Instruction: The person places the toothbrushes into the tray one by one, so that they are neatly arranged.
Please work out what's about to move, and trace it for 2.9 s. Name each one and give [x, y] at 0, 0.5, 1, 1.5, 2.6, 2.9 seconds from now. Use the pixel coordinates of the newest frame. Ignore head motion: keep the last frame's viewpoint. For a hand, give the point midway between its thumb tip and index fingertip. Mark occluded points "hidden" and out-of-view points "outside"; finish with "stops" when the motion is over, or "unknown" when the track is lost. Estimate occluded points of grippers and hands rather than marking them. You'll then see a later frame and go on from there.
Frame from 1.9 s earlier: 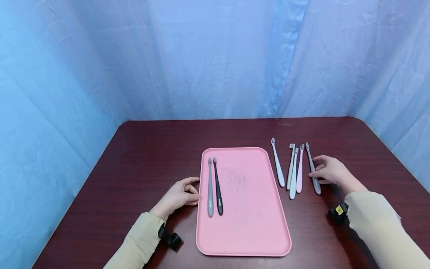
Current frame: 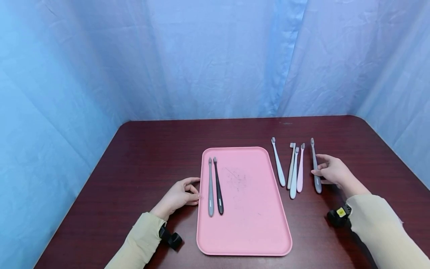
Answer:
gray toothbrush: [315, 166] [314, 164] [311, 163] [307, 162] [294, 161] [288, 160]
right hand: [316, 162] [314, 161] [310, 159] [306, 159] [294, 157] [289, 156]

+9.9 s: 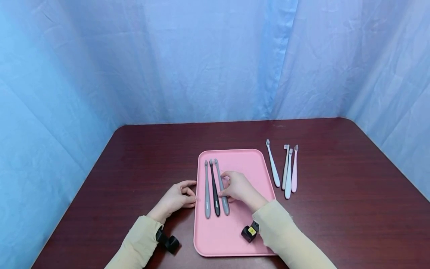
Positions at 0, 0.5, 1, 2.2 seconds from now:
right hand: [222, 184] [222, 184] [223, 184] [225, 175]

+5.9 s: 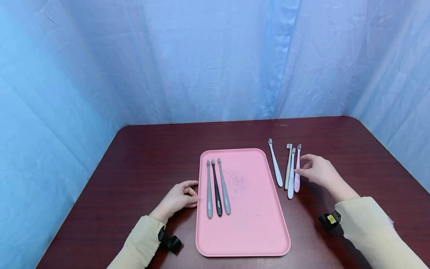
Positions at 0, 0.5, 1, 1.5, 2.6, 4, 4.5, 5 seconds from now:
pink toothbrush: [298, 168] [298, 168] [298, 168] [298, 169] [303, 170] [306, 169] stops

